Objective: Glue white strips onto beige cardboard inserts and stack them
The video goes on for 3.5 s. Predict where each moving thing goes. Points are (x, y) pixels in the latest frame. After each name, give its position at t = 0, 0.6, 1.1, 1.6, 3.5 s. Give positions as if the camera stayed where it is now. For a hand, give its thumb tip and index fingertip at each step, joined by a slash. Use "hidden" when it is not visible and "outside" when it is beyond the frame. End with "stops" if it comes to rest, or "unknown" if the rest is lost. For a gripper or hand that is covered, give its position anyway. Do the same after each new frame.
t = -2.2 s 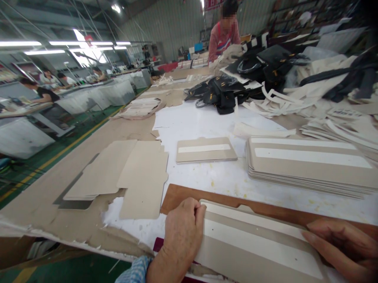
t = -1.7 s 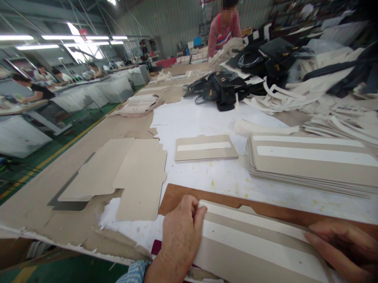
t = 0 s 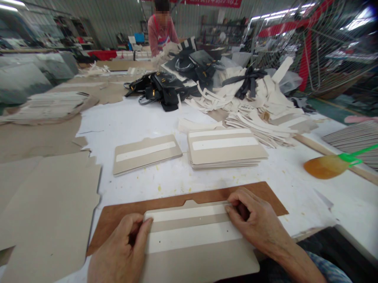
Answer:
beige cardboard insert: (196, 238) (196, 238) (196, 238) (192, 244) (227, 147)
white strip: (190, 211) (190, 211) (190, 212) (187, 224) (232, 130)
left hand: (144, 221)/(143, 224) (144, 223)/(146, 219) (146, 222)/(149, 220) (165, 242)/(171, 226) (196, 148)/(184, 124)
right hand: (231, 205)/(232, 210) (231, 204)/(230, 206) (231, 203)/(231, 207) (222, 221)/(207, 219) (256, 139)/(254, 132)

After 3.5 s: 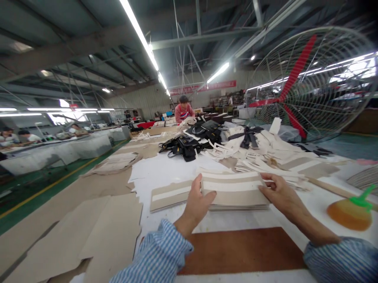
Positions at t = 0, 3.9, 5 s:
beige cardboard insert: (174, 193) (217, 276) (220, 280)
glue bottle with green nozzle: (351, 213) hidden (243, 235)
left hand: (211, 190)/(201, 172) outside/(217, 280) outside/(218, 281)

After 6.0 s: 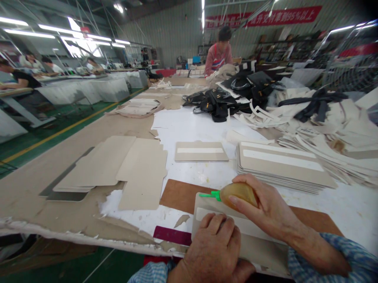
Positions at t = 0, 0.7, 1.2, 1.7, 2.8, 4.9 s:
glue bottle with green nozzle: (236, 196) (234, 194) (242, 194) (250, 194) (293, 200) outside
left hand: (257, 271)/(239, 231) (255, 269)/(238, 231) (257, 269)/(239, 229) (255, 266)/(239, 231) (255, 262)/(241, 231) unknown
right hand: (229, 195)/(232, 187) (225, 194)/(225, 191) (230, 193)/(233, 192) (239, 193)/(242, 191) (278, 197)/(280, 198) outside

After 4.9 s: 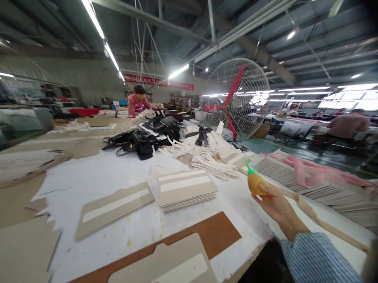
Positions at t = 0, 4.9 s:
right hand: (258, 186)/(259, 181) (216, 148)/(216, 152)

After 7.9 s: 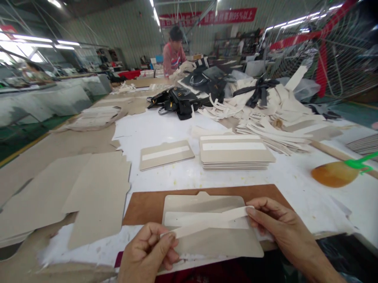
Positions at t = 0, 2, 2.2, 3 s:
white strip: (211, 221) (207, 201) (206, 202) (202, 201)

